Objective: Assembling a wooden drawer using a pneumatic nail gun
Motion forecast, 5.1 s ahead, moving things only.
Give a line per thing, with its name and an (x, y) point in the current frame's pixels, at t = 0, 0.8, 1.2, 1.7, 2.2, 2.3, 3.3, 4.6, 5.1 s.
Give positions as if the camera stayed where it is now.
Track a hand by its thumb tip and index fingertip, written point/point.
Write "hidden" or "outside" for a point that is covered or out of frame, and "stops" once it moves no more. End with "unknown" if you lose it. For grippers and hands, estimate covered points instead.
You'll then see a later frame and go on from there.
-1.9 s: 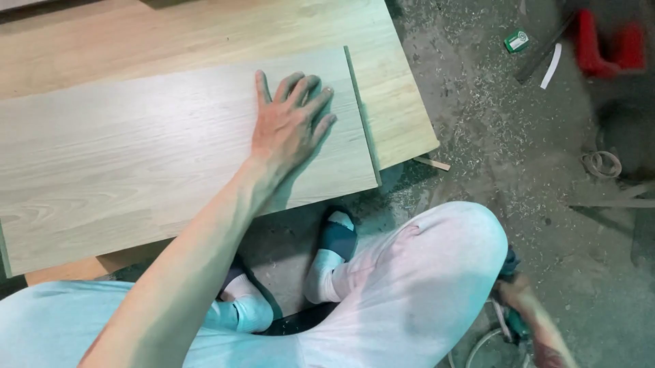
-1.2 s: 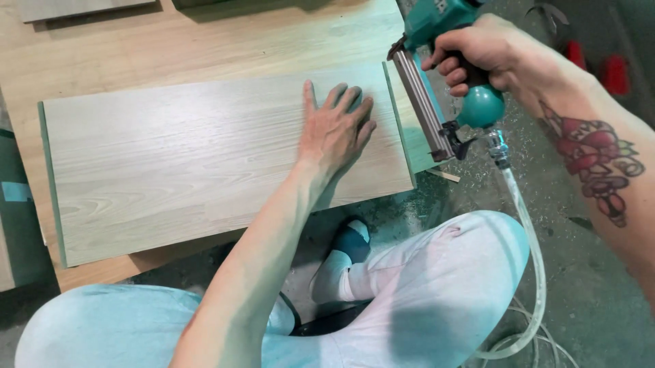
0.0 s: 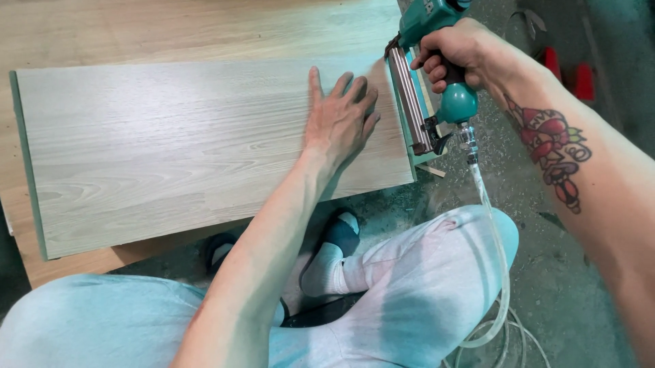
teal pneumatic nail gun: (429, 64) (439, 65) (431, 84) (432, 83) (433, 82) (433, 82) (436, 114) (440, 114) (441, 134)
left hand: (378, 112)/(375, 88) (376, 110)/(375, 82) (377, 111)/(373, 85) (378, 111)/(373, 85) (378, 111)/(372, 85) (379, 110)/(373, 85) (376, 111)/(371, 83) (381, 132)/(370, 87) (387, 149)/(370, 103)
right hand: (423, 52)/(422, 64) (433, 52)/(435, 64) (427, 79)/(422, 87) (428, 79)/(426, 90) (427, 76)/(425, 88) (425, 75)/(424, 88) (431, 110)/(428, 118) (435, 114)/(435, 123) (433, 130)/(427, 137)

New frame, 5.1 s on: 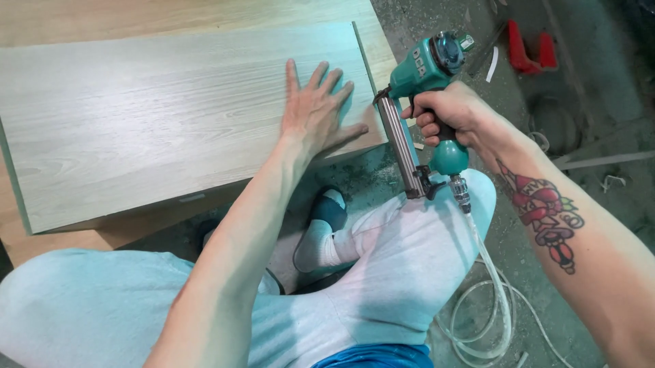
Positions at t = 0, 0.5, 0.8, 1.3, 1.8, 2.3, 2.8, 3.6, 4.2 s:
teal pneumatic nail gun: (422, 110) (420, 110) (418, 106) (418, 108) (426, 118) (431, 142) (428, 145) (434, 138) (446, 167)
left hand: (369, 128)/(351, 82) (368, 128)/(350, 85) (369, 128)/(351, 82) (370, 128)/(350, 83) (369, 129)/(350, 84) (367, 127)/(350, 82) (367, 127)/(350, 82) (371, 128)/(355, 83) (174, 159)/(145, 123)
right hand: (414, 106)/(409, 114) (412, 107)/(408, 116) (410, 106)/(409, 117) (413, 107)/(409, 119) (419, 116)/(416, 124) (428, 140)/(422, 143) (424, 144)/(418, 148) (433, 136)/(430, 142) (450, 163)/(449, 157)

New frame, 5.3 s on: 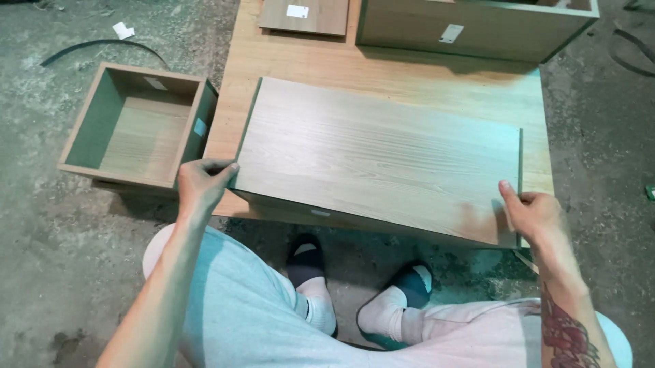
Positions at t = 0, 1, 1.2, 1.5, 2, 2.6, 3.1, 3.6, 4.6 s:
long wooden drawer with pale bottom panel: (379, 160) (357, 164) (366, 134) (357, 136) (348, 124) (354, 113) (357, 116) (368, 124) (380, 130)
left hand: (232, 171)/(227, 163) (395, 350)/(375, 324) (445, 348)/(429, 294) (337, 296)/(303, 262) (345, 281)/(333, 261) (379, 272)/(371, 254) (379, 271)/(371, 254) (352, 270)/(346, 243) (395, 262)/(419, 257)
right hand: (505, 190)/(518, 202) (398, 77)/(412, 37) (425, 112)/(440, 77) (477, 257)/(475, 235) (443, 257)/(459, 232) (473, 234)/(489, 210) (470, 222)/(489, 206) (474, 218)/(493, 204) (479, 220)/(497, 206)

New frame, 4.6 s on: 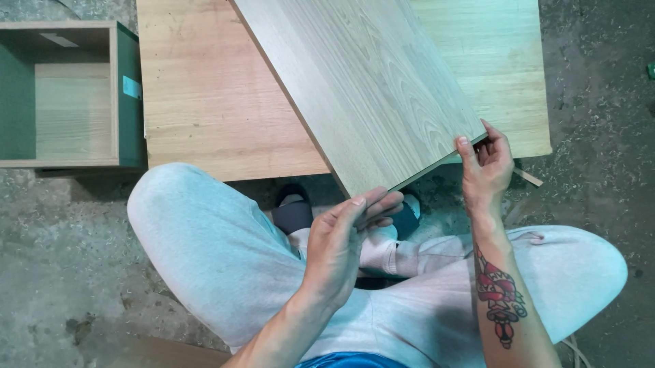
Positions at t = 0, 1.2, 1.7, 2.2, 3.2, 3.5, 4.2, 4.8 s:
long wooden drawer with pale bottom panel: (348, 56) (358, 52) (367, 46) (368, 49) (362, 51) stops
left hand: (358, 200)/(386, 190) (430, 198)/(410, 204) (428, 197)/(419, 201) (435, 195)/(428, 199) (419, 191)/(421, 197) (417, 197)/(425, 192) (419, 192)/(429, 185) (425, 193)/(429, 185)
right hand: (458, 141)/(478, 122) (484, 119)/(506, 95) (488, 111)/(510, 89) (488, 107)/(506, 84) (488, 110)/(500, 86) (488, 107)/(502, 83) (498, 120)/(499, 111) (486, 135)/(483, 131)

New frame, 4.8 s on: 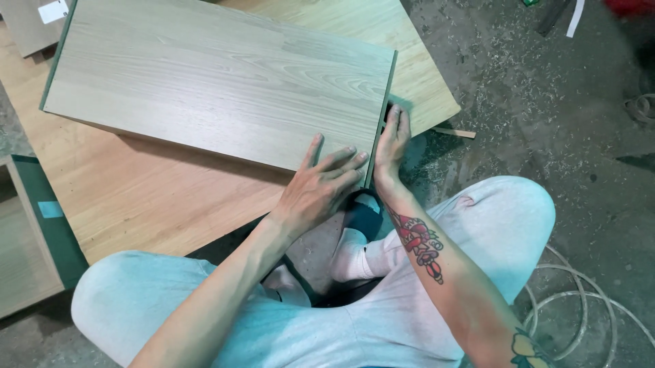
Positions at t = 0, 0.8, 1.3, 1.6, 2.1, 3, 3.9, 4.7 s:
long wooden drawer with pale bottom panel: (225, 85) (241, 104) (231, 150) (220, 140) stops
left hand: (357, 184)/(358, 175) (93, 114)/(65, 127) (285, 189)/(247, 123) (376, 123)/(367, 71) (337, 43)/(328, 44) (330, 30)/(327, 27) (373, 158)/(359, 114) (369, 164)/(364, 116)
right hand: (395, 106)/(397, 100) (408, 113)/(397, 115) (412, 111)/(391, 112) (399, 173)/(397, 145) (382, 175)/(387, 160) (384, 163)/(389, 146) (380, 157)/(388, 147) (385, 156)/(389, 147)

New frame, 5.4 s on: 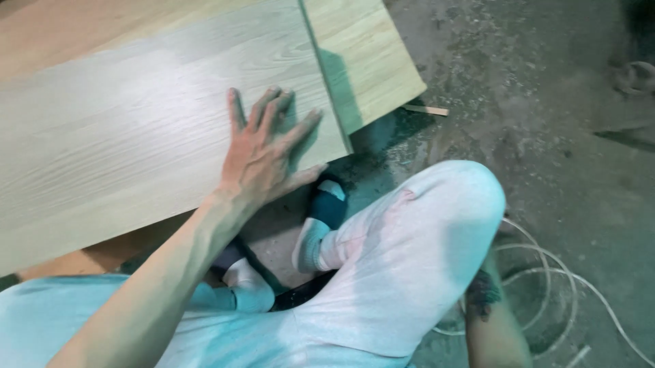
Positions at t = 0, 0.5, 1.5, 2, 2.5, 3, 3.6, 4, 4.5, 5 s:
teal pneumatic nail gun: hidden hidden outside outside (330, 2) (325, 3) (355, 7) (345, 12) (343, 16) (348, 25)
left hand: (325, 172)/(320, 110) (317, 172)/(311, 111) (337, 178)/(332, 118) (340, 176)/(336, 116) (340, 174)/(336, 114) (344, 173)/(339, 112) (347, 170)/(342, 110) stops
right hand: (545, 177)/(541, 171) (503, 157)/(506, 149) outside outside/(328, 7) (328, 2)/(324, 7) (321, 3)/(326, 19) (348, 5)/(348, 15) (342, 17)/(337, 22) (340, 14)/(347, 25) (345, 35)/(341, 37)

